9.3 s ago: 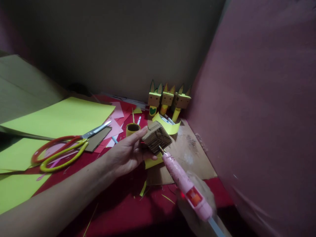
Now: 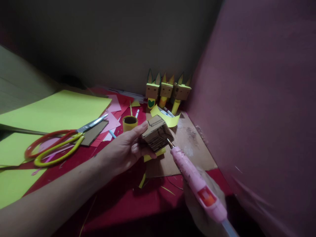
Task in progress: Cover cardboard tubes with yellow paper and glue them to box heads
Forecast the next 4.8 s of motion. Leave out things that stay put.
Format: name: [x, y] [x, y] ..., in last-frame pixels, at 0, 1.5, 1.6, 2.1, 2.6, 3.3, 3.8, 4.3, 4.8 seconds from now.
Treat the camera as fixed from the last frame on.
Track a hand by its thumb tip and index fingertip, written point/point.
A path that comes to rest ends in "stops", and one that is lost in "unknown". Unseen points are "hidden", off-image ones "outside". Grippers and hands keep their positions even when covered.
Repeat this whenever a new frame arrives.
pink hot glue gun: hidden [185, 187] [182, 188] [204, 153] [197, 149] [205, 143] stops
cardboard box head: [157, 134] [159, 135] [159, 135] [155, 132] [151, 131] [157, 138] [192, 128] [176, 126] [179, 128]
yellow paper-covered tube: [154, 154] [154, 154] [154, 154] [154, 154] [154, 154] [154, 154] [154, 154] [157, 145] [143, 134]
left hand: [147, 126]/[158, 124] [149, 128]/[160, 128] [149, 128]/[159, 128] [145, 121]/[157, 121] [141, 118]/[157, 126] [146, 122]/[167, 138] [159, 121]/[156, 128] [154, 153]/[159, 138] [147, 145]/[147, 129]

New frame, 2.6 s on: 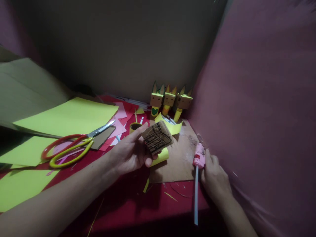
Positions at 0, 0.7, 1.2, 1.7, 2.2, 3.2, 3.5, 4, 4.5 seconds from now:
pink hot glue gun: [199, 157] [206, 151] [206, 151] [206, 151] [206, 151] [206, 151] [206, 151] [206, 151] hidden
cardboard box head: [157, 138] [163, 144] [194, 136] [180, 134] [182, 136] [178, 142] [177, 142] [178, 142] [180, 141]
yellow paper-covered tube: [159, 157] [159, 157] [159, 157] [161, 151] [149, 140] [148, 149] [149, 150] [146, 144] [151, 145]
left hand: [148, 125]/[162, 133] [153, 130]/[172, 144] [165, 129]/[161, 135] [158, 159]/[162, 144] [153, 151]/[152, 136] [150, 152]/[155, 143] [151, 154]/[155, 145] [145, 136]/[152, 145] [155, 156]/[156, 143]
right hand: [202, 164]/[206, 151] [188, 161]/[194, 135] [196, 152]/[195, 123] [179, 148]/[181, 124] [179, 149]/[184, 125] [175, 156]/[180, 128] [176, 157]/[180, 128] [176, 156]/[181, 128] [178, 155]/[183, 127]

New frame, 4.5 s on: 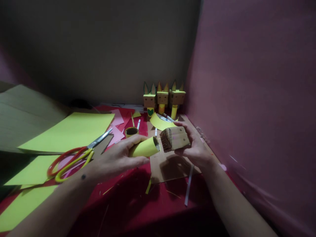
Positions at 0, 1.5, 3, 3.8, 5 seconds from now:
cardboard box head: [174, 139] [173, 144] [172, 145] [177, 138] [173, 140]
yellow paper-covered tube: [145, 147] [151, 151] [152, 153] [164, 133] [150, 144]
left hand: [150, 158]/[152, 144] [151, 160]/[153, 153] [152, 163]/[157, 150] [132, 125]/[137, 122] [148, 152]/[148, 133]
right hand: [174, 153]/[175, 124] [171, 158]/[169, 129] [167, 159]/[168, 130] [177, 148]/[171, 126] [172, 154]/[174, 124]

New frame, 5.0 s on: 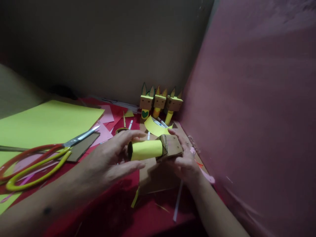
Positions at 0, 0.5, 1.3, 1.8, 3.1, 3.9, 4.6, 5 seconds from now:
cardboard box head: [169, 147] [169, 148] [170, 147] [180, 137] [165, 135] stops
yellow paper-covered tube: [146, 150] [146, 152] [147, 151] [159, 147] [158, 150] [158, 149] [154, 150] [155, 151]
left hand: [144, 159]/[146, 138] [146, 160]/[151, 145] [148, 159]/[151, 145] [144, 150]/[140, 133] [144, 153]/[142, 138] [153, 156]/[153, 142] [156, 152]/[152, 149] [151, 151]/[150, 143]
right hand: [168, 164]/[171, 131] [167, 163]/[169, 130] [169, 161]/[171, 128] [182, 141]/[184, 125] [158, 152]/[167, 128] [168, 146]/[167, 134] [168, 145]/[159, 137] [164, 153]/[169, 126]

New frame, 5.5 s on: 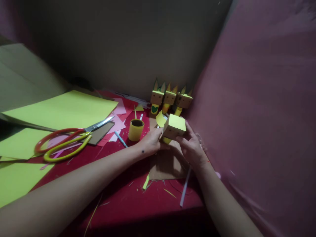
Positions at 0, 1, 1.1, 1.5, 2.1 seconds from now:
left hand: [170, 148]/[172, 133] [160, 142]/[164, 134] [157, 132]/[159, 126] [178, 130]/[177, 114] [178, 131]/[175, 114]
right hand: [176, 137]/[180, 117] [171, 143]/[173, 122] [167, 146]/[169, 125] [163, 143]/[165, 128] [162, 145]/[162, 137]

